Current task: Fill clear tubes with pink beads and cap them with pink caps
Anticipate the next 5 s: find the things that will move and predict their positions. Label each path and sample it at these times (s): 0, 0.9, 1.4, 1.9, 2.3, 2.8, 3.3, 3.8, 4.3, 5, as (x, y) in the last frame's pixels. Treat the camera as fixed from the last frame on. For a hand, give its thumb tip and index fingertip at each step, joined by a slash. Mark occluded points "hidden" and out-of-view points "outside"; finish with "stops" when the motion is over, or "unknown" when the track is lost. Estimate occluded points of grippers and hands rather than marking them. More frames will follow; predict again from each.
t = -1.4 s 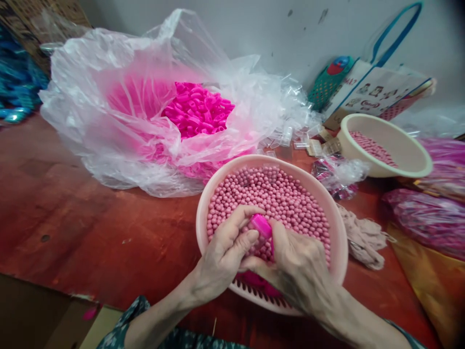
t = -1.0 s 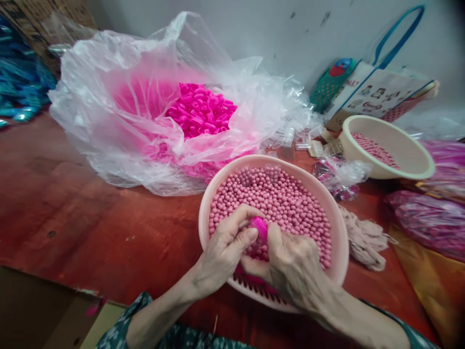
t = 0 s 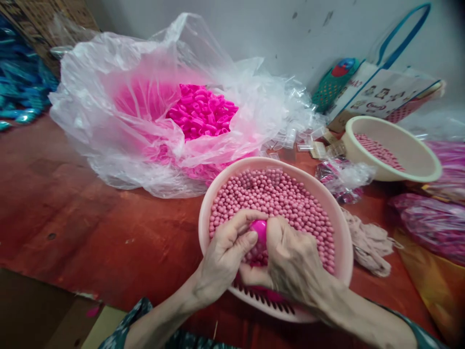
pink flip cap: (259, 230) (156, 238) hidden hidden hidden hidden hidden hidden hidden hidden
clear tube of pink beads: (256, 250) (164, 262) hidden hidden hidden hidden hidden hidden hidden hidden
pink flip cap: hidden (248, 257) (248, 257) (242, 250) (239, 250) (250, 234) (268, 220) (272, 224) (280, 232) (268, 235)
clear tube of pink beads: hidden (250, 181) (250, 181) (250, 181) (251, 192) (252, 208) (254, 226) (255, 231) (263, 239) (259, 244)
left hand: (259, 232)/(267, 219) (163, 252)/(133, 226) unknown
right hand: (247, 249)/(267, 245) (356, 235)/(353, 231) (355, 233)/(355, 233) (257, 258)/(250, 258) (253, 263)/(246, 254) (261, 244)/(258, 242) (278, 236)/(274, 224) (276, 239)/(271, 222) (289, 246)/(283, 226) (287, 254)/(276, 240)

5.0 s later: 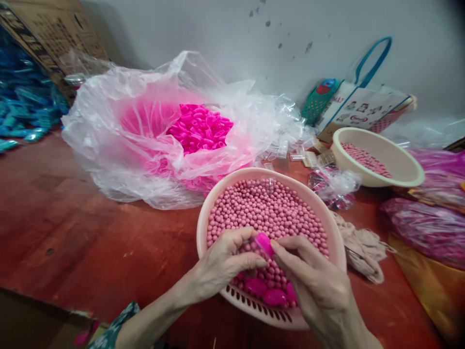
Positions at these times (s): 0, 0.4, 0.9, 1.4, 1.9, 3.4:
left hand: (270, 262)/(265, 259) (269, 258)/(265, 262) (266, 252)/(260, 259) (270, 251)/(265, 255) (265, 248)/(261, 247) (260, 244)/(264, 219)
right hand: (281, 261)/(269, 246) (278, 259)/(269, 243) (276, 255)/(270, 240) (281, 250)/(273, 238) (272, 253)/(263, 239) (288, 236)/(295, 218)

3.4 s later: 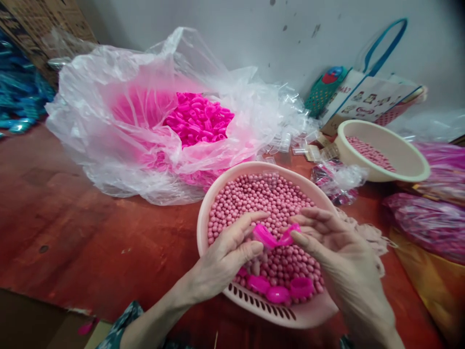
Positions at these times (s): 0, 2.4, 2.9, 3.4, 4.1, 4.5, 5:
clear tube of pink beads: (256, 180) (256, 180) (254, 185) (251, 191) (267, 233) (264, 235) (259, 227)
right hand: (295, 234)/(302, 215) (360, 212)/(359, 209) (258, 194)/(254, 181) (262, 177)/(254, 191) (283, 223)/(275, 230) (282, 233)/(275, 236) (287, 242)/(279, 236)

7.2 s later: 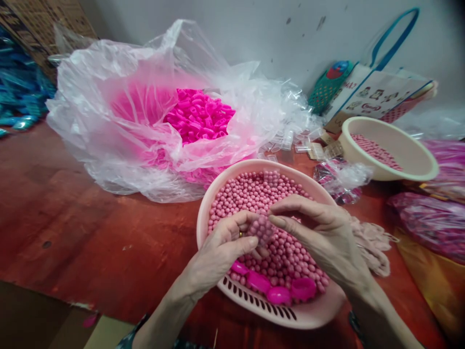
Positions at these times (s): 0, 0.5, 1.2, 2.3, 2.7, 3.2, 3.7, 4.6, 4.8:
clear tube of pink beads: (260, 230) (259, 227) (260, 228) (257, 223) (256, 223) (258, 225) (262, 241) (254, 242) (257, 243)
pink flip cap: (249, 276) (249, 276) (249, 276) (249, 276) (245, 264) (306, 219) (304, 255) (299, 248) (299, 247)
left hand: (261, 240)/(265, 222) (261, 245)/(267, 221) (259, 243)/(264, 221) (257, 225)/(260, 218) (256, 224)/(260, 218) (256, 225)/(259, 220) (264, 235)/(269, 235) (271, 247)/(271, 235) (270, 245)/(271, 233)

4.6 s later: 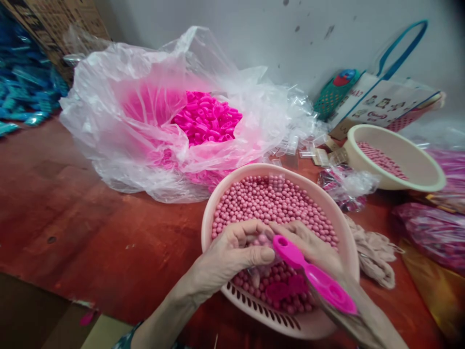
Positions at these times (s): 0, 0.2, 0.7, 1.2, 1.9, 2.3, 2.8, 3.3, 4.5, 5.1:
clear tube of pink beads: (260, 247) (263, 249) (268, 245) (268, 242) (264, 244) (264, 243) (262, 246) (259, 245) (247, 244) (251, 241)
pink flip cap: (308, 256) (306, 255) (298, 263) (297, 239) (275, 238) (271, 231) (268, 235) (264, 232) (249, 229) (259, 229)
left hand: (278, 253)/(278, 241) (277, 251)/(277, 239) (277, 248)/(275, 237) (275, 253)/(277, 232) (273, 255)/(280, 235) (271, 255)/(279, 238) (269, 254)/(273, 220) (266, 245)/(270, 221) (259, 236)/(265, 228) (267, 242)/(265, 222)

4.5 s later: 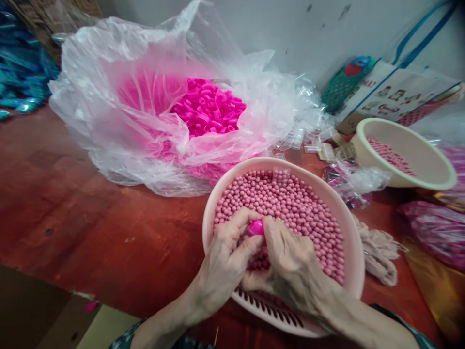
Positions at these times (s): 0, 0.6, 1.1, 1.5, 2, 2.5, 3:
clear tube of pink beads: (251, 240) (255, 238) (251, 234) (249, 239) (254, 250) (202, 255) hidden
pink flip cap: (256, 228) (262, 224) (255, 211) (250, 215) (254, 234) (200, 231) (146, 226)
clear tube of pink beads: (280, 178) (280, 178) (280, 178) (285, 184) (287, 247) (291, 243) (281, 238)
left hand: (264, 233)/(269, 225) (272, 239)/(270, 219) (266, 222)/(256, 199) (263, 220)/(253, 213) (281, 245)/(275, 234) (217, 231)/(210, 221) (159, 224)/(154, 215)
right hand: (256, 250)/(258, 243) (252, 260)/(258, 238) (285, 182)/(281, 170) (291, 185)/(289, 191) (290, 244)/(292, 243) (290, 241)/(287, 243) (284, 239)/(281, 241)

